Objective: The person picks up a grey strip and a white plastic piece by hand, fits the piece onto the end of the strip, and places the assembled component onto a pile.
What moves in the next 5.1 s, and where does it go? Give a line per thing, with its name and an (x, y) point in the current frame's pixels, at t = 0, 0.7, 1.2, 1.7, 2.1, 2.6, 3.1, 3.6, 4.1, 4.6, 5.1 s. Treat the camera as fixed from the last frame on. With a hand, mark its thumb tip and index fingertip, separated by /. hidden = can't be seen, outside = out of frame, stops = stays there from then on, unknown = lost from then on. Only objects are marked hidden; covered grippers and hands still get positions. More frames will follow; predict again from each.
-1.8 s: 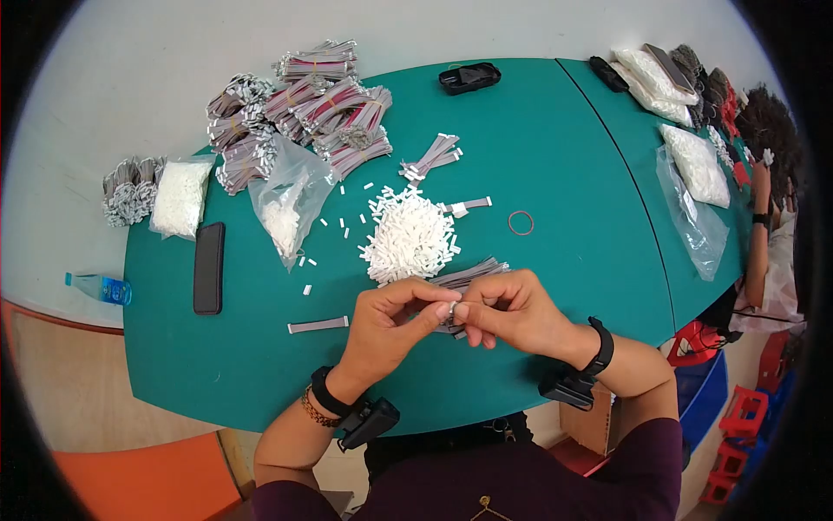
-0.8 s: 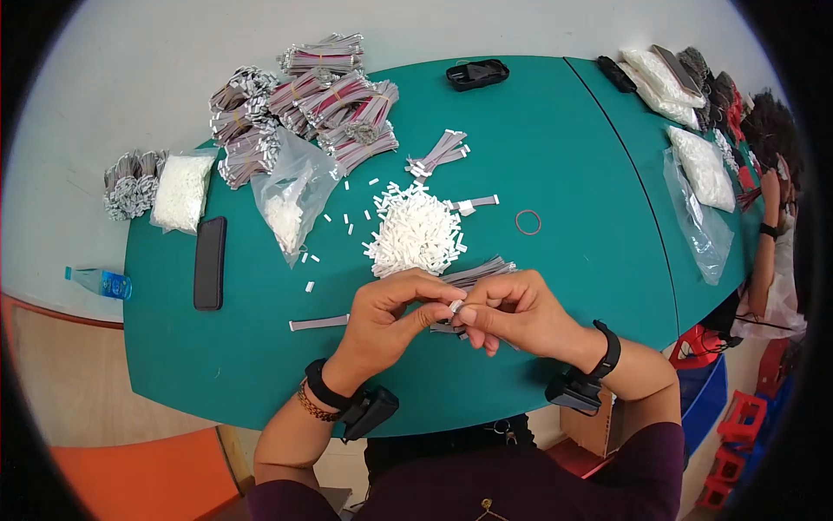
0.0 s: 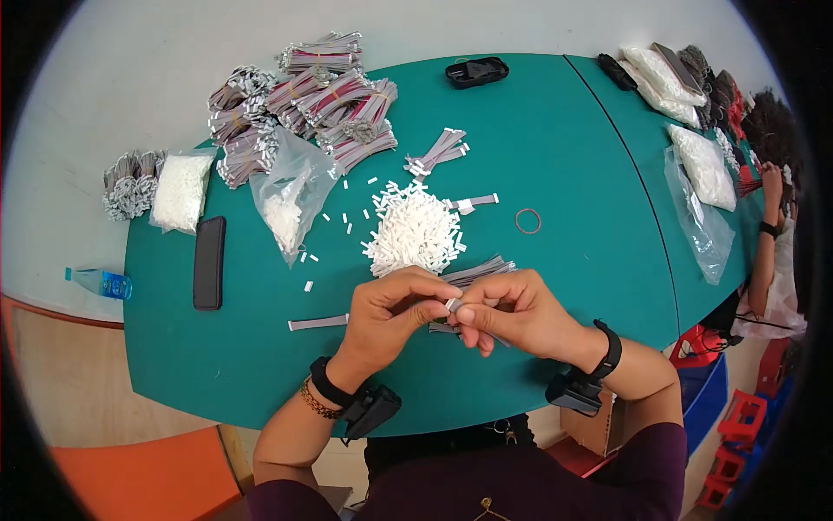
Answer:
grey ribbon strip: (458, 309) (476, 285) (485, 275) (464, 316) (461, 320) (462, 319) (460, 319) (459, 322) (462, 319) (464, 323) (467, 326)
small white plastic connector: (450, 303) (434, 291) (463, 314) (477, 345) (475, 346) (473, 349) (471, 350) (469, 349) (476, 346) stops
left hand: (448, 312)/(452, 296) (435, 298)/(426, 285) (463, 322)/(455, 303) (447, 308)/(447, 294) (443, 301)/(447, 295) (444, 301)/(448, 295) (444, 301)/(450, 295) (442, 300)/(448, 296) (446, 301)/(451, 295) (448, 305)/(456, 295) (448, 309)/(455, 296)
right hand: (463, 311)/(459, 328) (474, 292)/(475, 297) (494, 257)/(485, 267) (463, 310)/(454, 314) (459, 308)/(451, 312) (462, 308)/(453, 314) (462, 308)/(450, 316) (460, 310)/(446, 317) (462, 306)/(448, 314) (458, 311)/(447, 319) (459, 313)/(448, 319)

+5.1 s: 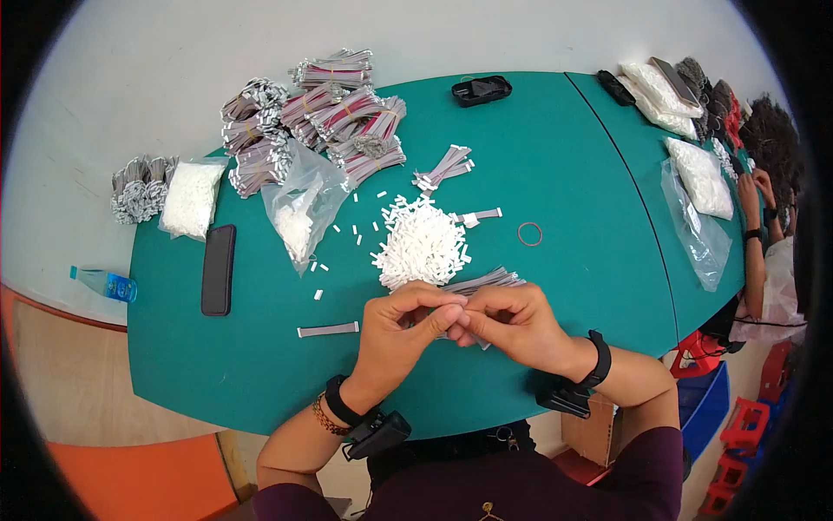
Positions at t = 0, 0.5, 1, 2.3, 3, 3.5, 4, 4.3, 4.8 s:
grey ribbon strip: (474, 331) (474, 335) (475, 325) (472, 313) (469, 308) (468, 308) (465, 313) stops
small white plastic connector: hidden hidden hidden hidden (447, 291) (452, 301) (453, 303) stops
left hand: (456, 315)/(462, 302) (449, 313)/(457, 307) (453, 305)/(465, 296) (414, 269)/(414, 258) (441, 297)/(442, 284) (444, 300)/(450, 290) (445, 300)/(452, 298) (445, 299)/(456, 295) (445, 306)/(455, 298)

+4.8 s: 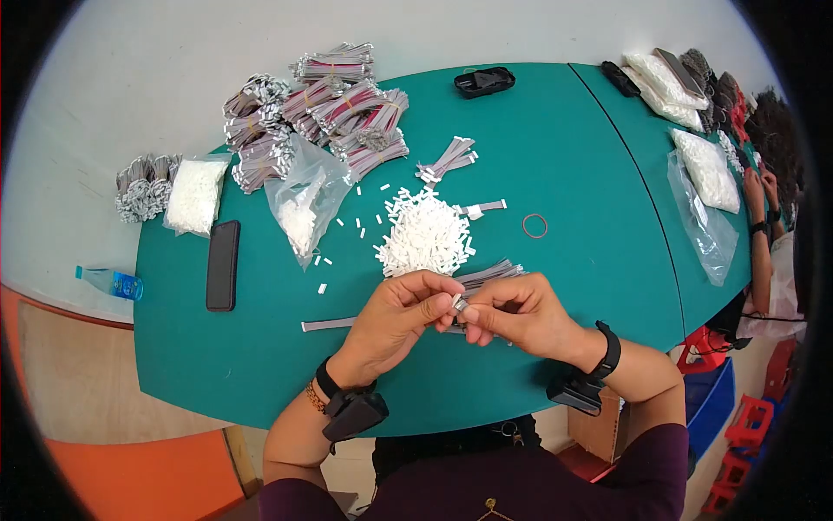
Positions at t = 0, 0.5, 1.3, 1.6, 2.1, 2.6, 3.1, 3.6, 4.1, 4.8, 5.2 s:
left hand: (447, 298)/(458, 290) (449, 300)/(460, 291) (450, 301)/(460, 293) (451, 303)/(459, 294) (450, 304)/(463, 295) (454, 305)/(463, 296) (460, 310)/(466, 295) stops

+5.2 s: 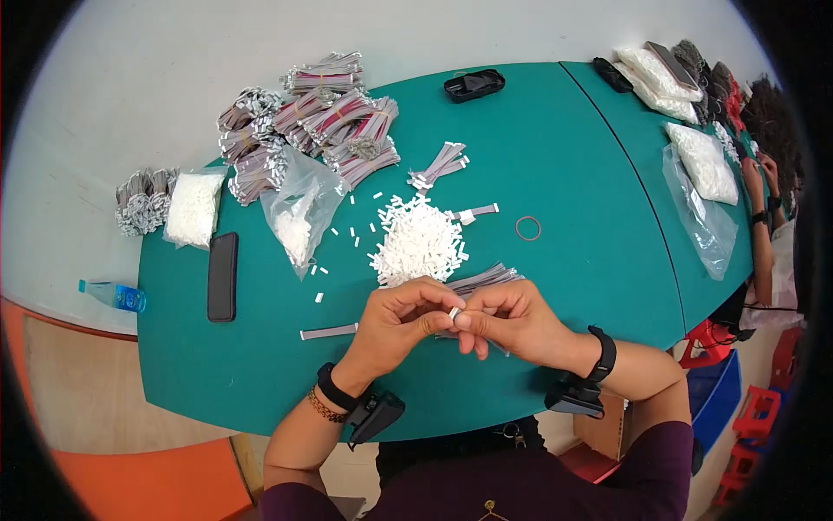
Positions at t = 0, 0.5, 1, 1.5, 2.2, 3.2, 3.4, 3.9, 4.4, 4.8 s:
grey ribbon strip: (461, 318) (457, 351) (452, 389) (321, 345) (324, 339) stops
small white plastic connector: hidden hidden (477, 341) (351, 330) (350, 321) stops
small white plastic connector: (453, 313) hidden hidden hidden hidden (299, 344) stops
grey ribbon strip: hidden hidden hidden hidden (492, 314) (471, 337) (467, 340) (472, 344) stops
left hand: (450, 319)/(458, 305) (450, 317)/(453, 307) (390, 335)/(386, 327) (294, 331)/(294, 327) (316, 330)/(314, 318) (446, 310)/(449, 305) (443, 314)/(449, 309) (445, 322)/(451, 314) stops
right hand: (462, 316)/(462, 338) (459, 323)/(460, 336) (485, 325)/(479, 336) (484, 328)/(484, 311) (484, 327)/(489, 311) (460, 318)/(451, 330) (460, 319)/(447, 335) (462, 323)/(450, 341) stops

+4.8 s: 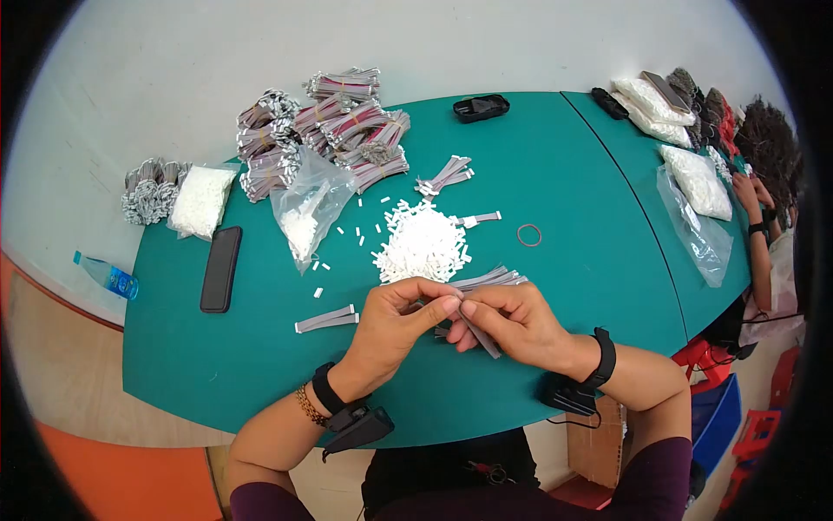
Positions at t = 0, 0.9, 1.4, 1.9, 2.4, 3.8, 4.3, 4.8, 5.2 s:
small white plastic connector: hidden hidden hidden hidden hidden hidden hidden (443, 290) (456, 306)
left hand: (451, 304)/(457, 298) (451, 303)/(456, 300) (450, 301)/(463, 286) (453, 307)/(462, 297) (453, 308)/(464, 295) (404, 281)/(408, 270) (416, 292)/(415, 284) (436, 291)/(445, 281) (449, 311)/(455, 302)

